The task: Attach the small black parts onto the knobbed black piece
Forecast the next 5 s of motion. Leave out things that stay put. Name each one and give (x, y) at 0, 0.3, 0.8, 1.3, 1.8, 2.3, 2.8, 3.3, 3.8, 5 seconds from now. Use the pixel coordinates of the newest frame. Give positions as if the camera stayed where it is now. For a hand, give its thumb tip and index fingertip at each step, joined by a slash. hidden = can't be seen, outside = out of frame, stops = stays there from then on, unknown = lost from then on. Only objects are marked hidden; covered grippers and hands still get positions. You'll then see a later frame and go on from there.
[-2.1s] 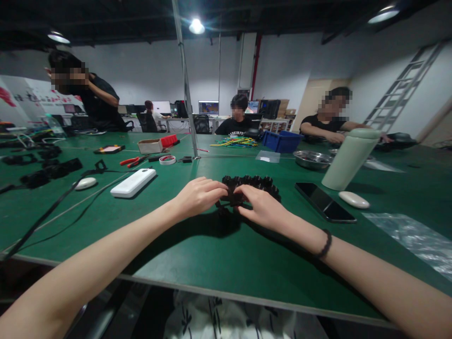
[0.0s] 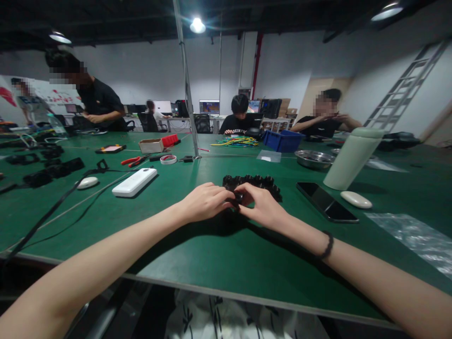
left hand: (231, 204)/(232, 198) (230, 200)/(232, 197) (226, 191)/(230, 188) (227, 195)/(235, 188) (225, 197)/(238, 190) (230, 206)/(241, 189) (231, 205)/(242, 187) (232, 206)/(242, 189) (232, 205)/(242, 188) (231, 203)/(236, 184)
right hand: (235, 205)/(234, 196) (235, 206)/(234, 196) (236, 210)/(230, 199) (229, 214)/(232, 207) (229, 213)/(234, 208) (230, 208)/(237, 204) (232, 208)/(236, 201) (232, 208)/(237, 202) (234, 208)/(236, 202) (237, 205)/(234, 196)

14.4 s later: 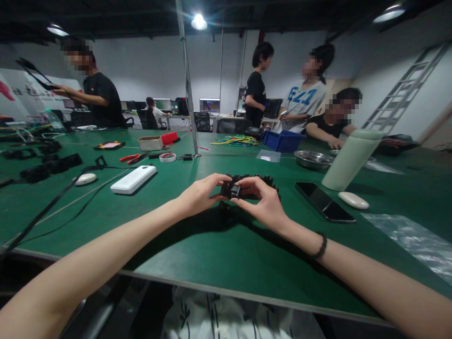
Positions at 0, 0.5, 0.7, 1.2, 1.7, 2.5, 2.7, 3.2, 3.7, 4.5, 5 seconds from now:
left hand: (225, 197)/(230, 181) (226, 194)/(229, 179) (224, 192)/(229, 182) (224, 194)/(232, 189) (224, 195)/(233, 192) (228, 203)/(238, 190) (228, 200)/(239, 190) (228, 199)/(236, 180) stops
right hand: (233, 200)/(237, 186) (236, 189)/(241, 182) (236, 187)/(240, 183) (236, 187)/(237, 185) (235, 188)/(235, 188) (238, 184)/(237, 185) (238, 184)/(239, 183) (238, 185)/(238, 184) (236, 188)/(237, 184) stops

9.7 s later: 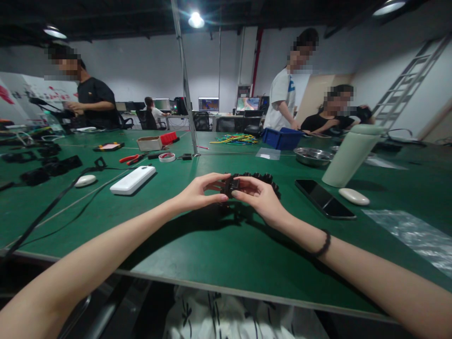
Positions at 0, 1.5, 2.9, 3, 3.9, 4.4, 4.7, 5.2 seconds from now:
left hand: (227, 199)/(233, 177) (225, 197)/(233, 180) (224, 196)/(230, 180) (225, 197)/(230, 180) (225, 196)/(226, 185) stops

